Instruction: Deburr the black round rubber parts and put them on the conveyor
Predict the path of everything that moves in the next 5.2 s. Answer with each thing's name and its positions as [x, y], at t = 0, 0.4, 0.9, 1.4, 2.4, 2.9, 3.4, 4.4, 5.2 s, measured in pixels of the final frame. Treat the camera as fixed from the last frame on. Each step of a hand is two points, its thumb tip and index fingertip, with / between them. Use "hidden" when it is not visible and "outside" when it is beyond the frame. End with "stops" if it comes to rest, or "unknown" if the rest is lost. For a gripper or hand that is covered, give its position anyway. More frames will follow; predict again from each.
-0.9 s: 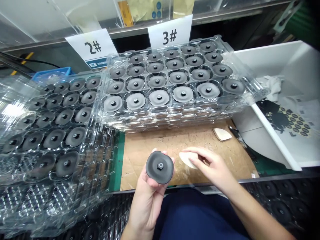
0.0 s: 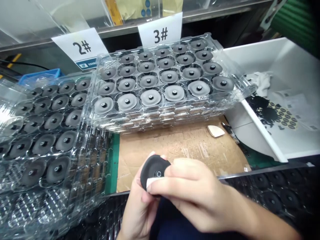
black round rubber part: [157, 174] [145, 166] [151, 172] [143, 156] [143, 159] [169, 148] [169, 148] [170, 168] [178, 203]
white triangular pad: [153, 183] [178, 225] [149, 178] [183, 173] [184, 166] [185, 162] [188, 158] [195, 148] [195, 148]
left hand: [157, 182]/[152, 155] [140, 171]/[139, 150] [152, 176]/[146, 151] [131, 162]/[140, 145] [139, 167]/[136, 160] [156, 155]/[153, 153] [148, 160]/[146, 158] [148, 167]/[147, 159] [184, 233]/[193, 182]
right hand: [176, 194]/[156, 193] [177, 216]/[169, 227] [158, 187]/[143, 184] [180, 167]/[175, 168] [156, 199]/[139, 201] [183, 159]/[178, 158] [182, 146]/[180, 138] [174, 179]/[164, 154] [183, 213]/[158, 181]

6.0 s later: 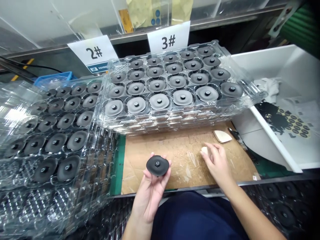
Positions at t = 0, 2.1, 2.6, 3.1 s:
black round rubber part: [158, 165] [183, 197] [178, 195] hidden
white triangular pad: [205, 151] hidden [188, 164] hidden
left hand: [144, 167]/[153, 154] [182, 197]/[181, 177] [172, 209]/[176, 171] unknown
right hand: [202, 153]/[201, 146] [186, 194]/[168, 197] [189, 164]/[181, 160] [184, 182]/[169, 183]

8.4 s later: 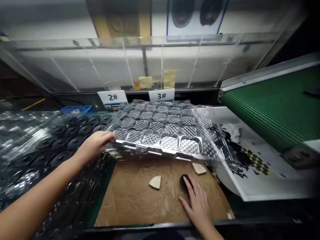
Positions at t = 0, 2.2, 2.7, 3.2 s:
black round rubber part: [186, 183] [186, 181] [185, 185] [144, 207]
clear plastic tray: [162, 128] [155, 120] stops
right hand: [183, 195]/[185, 178] [186, 189]/[186, 173] [178, 185]/[177, 175] unknown

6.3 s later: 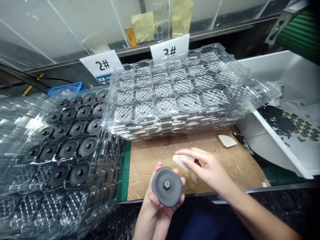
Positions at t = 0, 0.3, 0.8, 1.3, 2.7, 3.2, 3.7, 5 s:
black round rubber part: [167, 187] [164, 173] [163, 188] [173, 189] hidden hidden [201, 221] [200, 203]
white triangular pad: [181, 161] [184, 184] [156, 172] [172, 198] hidden [207, 188] [188, 200] [196, 168]
left hand: [151, 192]/[159, 166] [148, 178]/[157, 159] [167, 186]/[164, 171] [170, 188]/[166, 165] unknown
right hand: [182, 162]/[174, 159] [186, 180]/[179, 178] [170, 188]/[160, 183] [188, 193]/[171, 190] [193, 194]/[176, 185] [226, 194]/[207, 186] [204, 220]/[191, 220] [205, 172]/[197, 167]

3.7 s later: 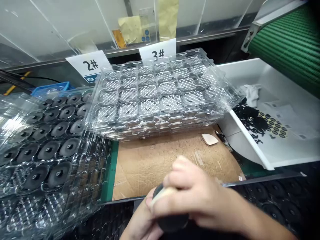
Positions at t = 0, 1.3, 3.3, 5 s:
black round rubber part: [170, 212] [167, 195] hidden hidden
white triangular pad: [162, 195] [179, 166] stops
black round rubber part: hidden hidden [318, 22] [256, 138]
left hand: [168, 200]/[175, 190] [159, 209]/[156, 163] unknown
right hand: [168, 209]/[157, 210] [185, 169]/[178, 164] unknown

